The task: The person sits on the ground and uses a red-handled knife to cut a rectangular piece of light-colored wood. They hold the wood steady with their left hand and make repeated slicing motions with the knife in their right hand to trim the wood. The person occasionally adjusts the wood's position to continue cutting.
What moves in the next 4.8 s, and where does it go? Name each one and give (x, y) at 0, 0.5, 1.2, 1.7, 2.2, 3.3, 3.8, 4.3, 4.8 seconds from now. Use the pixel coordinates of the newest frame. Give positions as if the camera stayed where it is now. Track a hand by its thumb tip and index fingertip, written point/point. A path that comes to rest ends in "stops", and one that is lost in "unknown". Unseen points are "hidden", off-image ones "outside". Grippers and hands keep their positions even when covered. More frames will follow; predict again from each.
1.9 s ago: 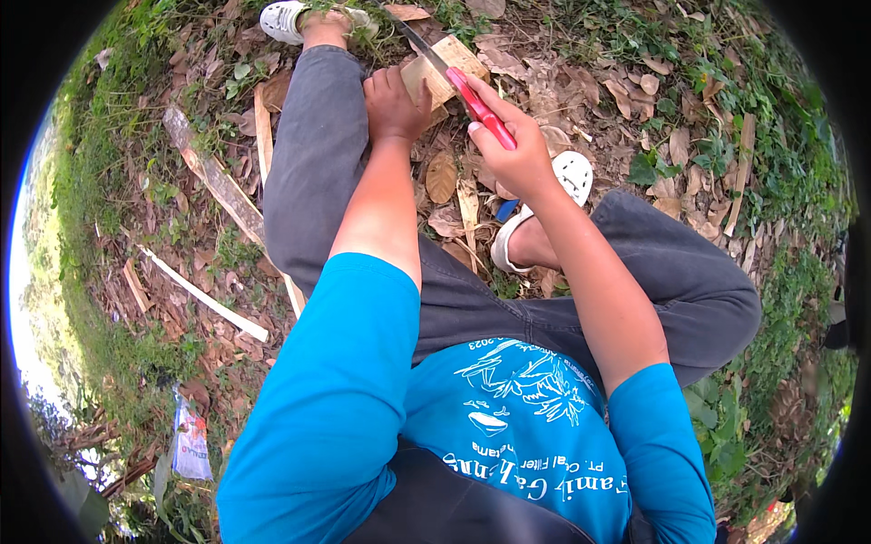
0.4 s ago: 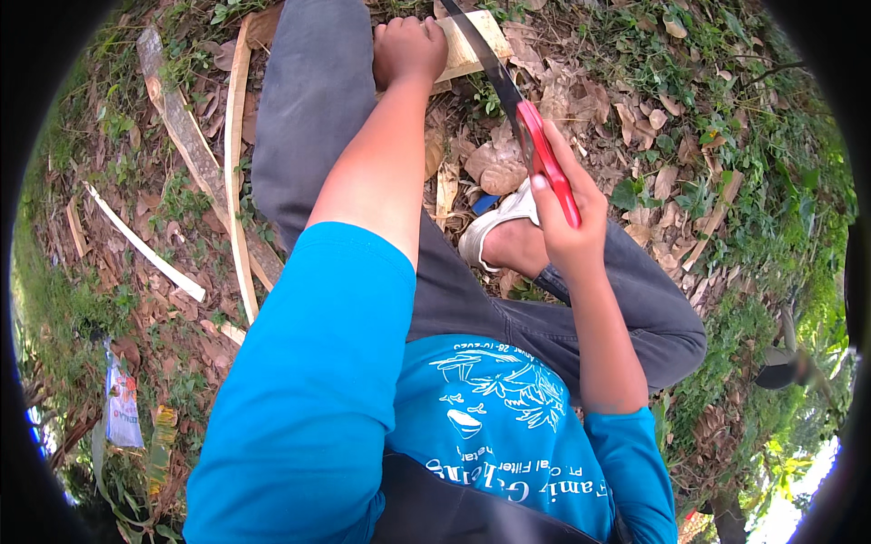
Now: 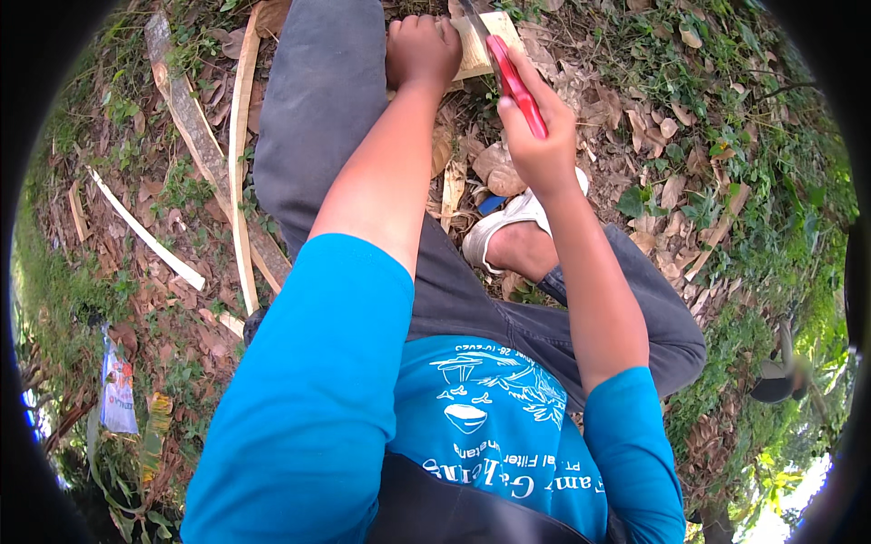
red-handled saw knife: (490, 39) (557, 161) (516, 94) (497, 65) (571, 150) (491, 46) (507, 78) (546, 159) (487, 35)
right hand: (509, 118)/(515, 68) (573, 238)/(581, 176) (545, 176)/(549, 117) (512, 131)/(523, 82) (592, 239)/(601, 181) (504, 115)/(511, 66) (536, 157)/(537, 101) (561, 233)/(570, 177) (500, 93)/(505, 46)

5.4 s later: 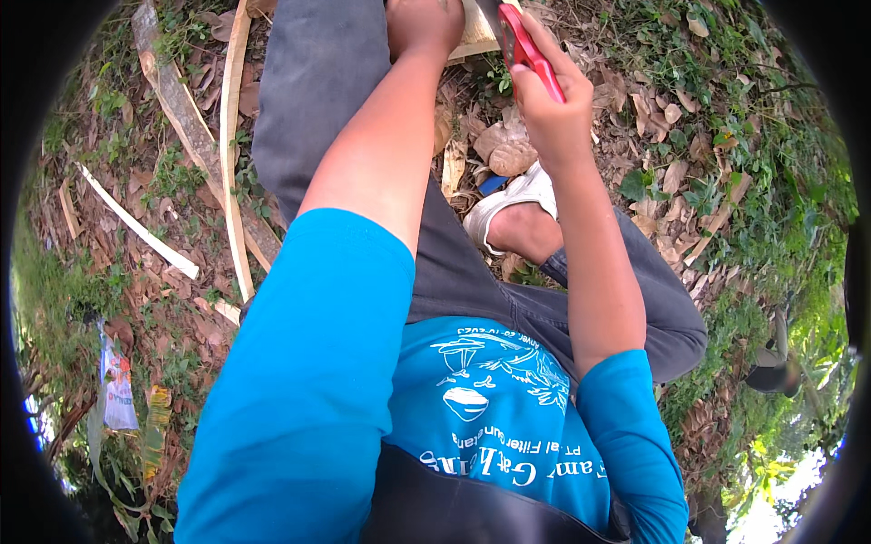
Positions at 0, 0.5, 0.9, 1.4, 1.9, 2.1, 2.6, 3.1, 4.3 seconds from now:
red-handled saw knife: (501, 10) (572, 153) (484, 9) (569, 168) (505, 41) (549, 145) (488, 17) (517, 79) (511, 66)
left hand: outside/(438, 5) outside/(429, 7) outside/(439, 13) outside/(430, 7) outside/(435, 7) outside/(432, 8) outside/(437, 7) outside/(427, 4) outside
right hand: (522, 84)/(527, 38) (587, 233)/(598, 173) (503, 69)/(507, 22) (584, 253)/(592, 192) (514, 116)/(525, 66) (556, 220)/(571, 169) (498, 77)/(504, 29) (527, 150)/(538, 98) (513, 148)/(529, 95)

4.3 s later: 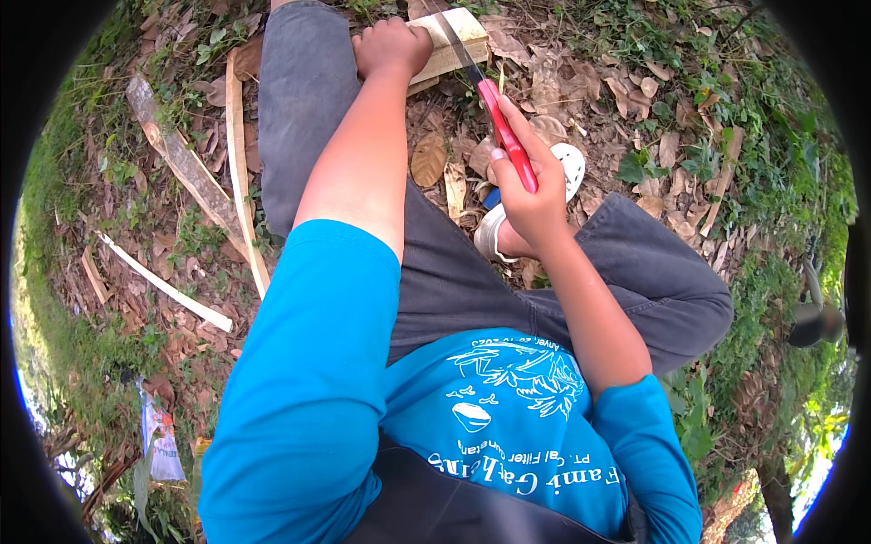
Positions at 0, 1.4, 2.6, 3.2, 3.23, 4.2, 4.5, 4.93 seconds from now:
red-handled saw knife: (480, 82) (463, 48) (446, 17) (451, 31) (445, 14) (514, 118) (469, 50) (540, 147)
rectangular light-colored wood piece: (437, 45) (437, 29) (435, 26) (432, 25) (433, 23) (430, 29) stops
right hand: (500, 157)/(503, 104) (489, 111)/(492, 63) (470, 67)/(468, 24) (489, 99)/(484, 55) (480, 79)/(477, 37) (536, 182)/(535, 130) (504, 110)/(499, 63) (563, 210)/(561, 155)

